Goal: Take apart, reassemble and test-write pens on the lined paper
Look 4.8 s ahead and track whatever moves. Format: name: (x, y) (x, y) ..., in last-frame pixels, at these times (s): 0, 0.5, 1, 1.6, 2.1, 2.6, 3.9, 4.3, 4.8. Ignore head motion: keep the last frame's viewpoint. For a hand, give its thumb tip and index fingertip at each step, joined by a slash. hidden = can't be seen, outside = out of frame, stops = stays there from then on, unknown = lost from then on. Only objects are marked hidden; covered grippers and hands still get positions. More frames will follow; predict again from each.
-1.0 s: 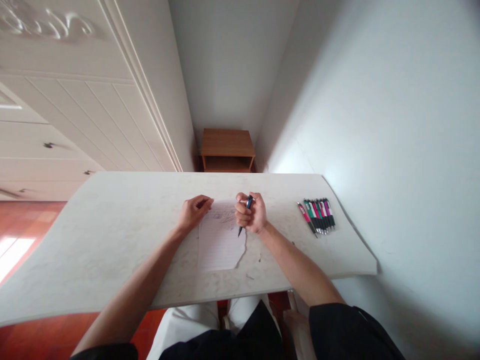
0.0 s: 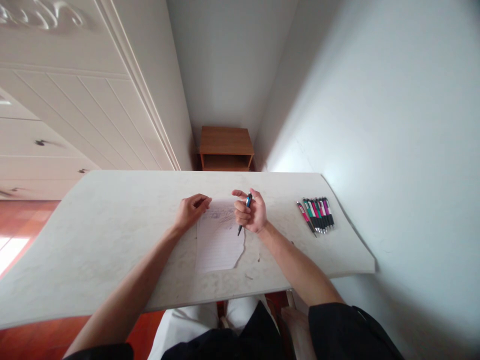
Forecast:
blue click pen with black grip: (245, 214) (249, 212) (254, 213) (253, 209) (242, 212) (238, 214) (241, 213) stops
right hand: (250, 188)/(234, 193) (254, 189)/(241, 189) (264, 192)/(253, 191) (264, 191)/(252, 194) (228, 217)/(234, 211) (226, 217)/(227, 217) (228, 217)/(229, 217) stops

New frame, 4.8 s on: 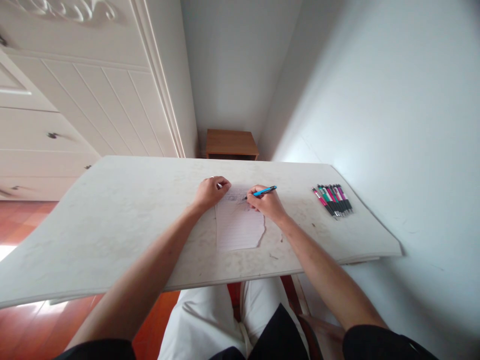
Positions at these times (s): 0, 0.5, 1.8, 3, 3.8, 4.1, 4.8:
blue click pen with black grip: (260, 193) (264, 191) (266, 190) (269, 188) stops
right hand: (248, 198)/(248, 199) (252, 195)/(252, 196) (254, 194)/(254, 197) (258, 191)/(259, 195) stops

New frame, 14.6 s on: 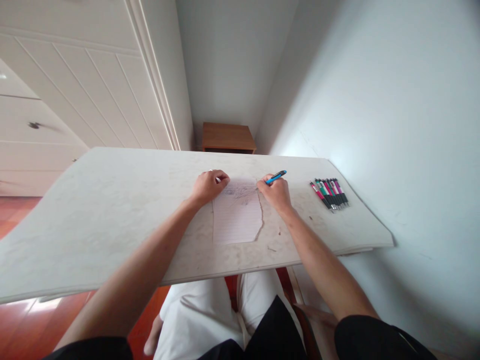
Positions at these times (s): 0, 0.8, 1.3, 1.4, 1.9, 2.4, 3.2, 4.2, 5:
blue click pen with black grip: (271, 181) (270, 181) (271, 181) (271, 181) (269, 182) (270, 181) (271, 180) (283, 175) (277, 174)
right hand: (261, 184)/(260, 189) (260, 184)/(261, 190) (261, 183)/(261, 189) (261, 184)/(260, 189) (259, 184)/(259, 190) (260, 184)/(261, 190) (260, 184)/(260, 190) (270, 174)/(268, 177) (266, 169)/(265, 170)

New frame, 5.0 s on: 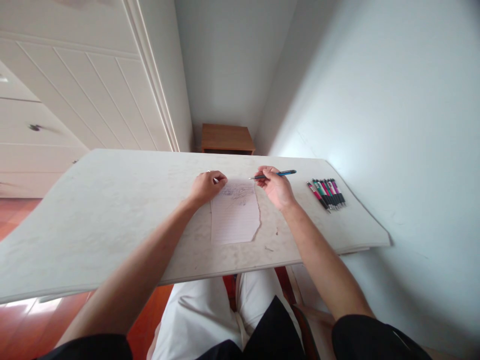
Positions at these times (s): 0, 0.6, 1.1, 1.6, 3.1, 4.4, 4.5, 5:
blue click pen with black grip: (274, 175) (267, 172) (264, 174) (258, 177) (265, 183) (314, 196) (316, 199) (316, 199)
left hand: (224, 181)/(226, 183) (223, 180)/(225, 182) (223, 180)/(225, 182) (223, 180)/(225, 182) (223, 180)/(223, 182) (222, 174)/(222, 176) (219, 170)/(219, 172) (212, 187)/(210, 189)
right hand: (264, 170)/(262, 171) (265, 171)/(275, 162) (261, 174)/(271, 159) (255, 177)/(263, 162) (264, 182)/(265, 186) (312, 197)/(308, 202) (294, 210)/(295, 223) (293, 218)/(295, 233)

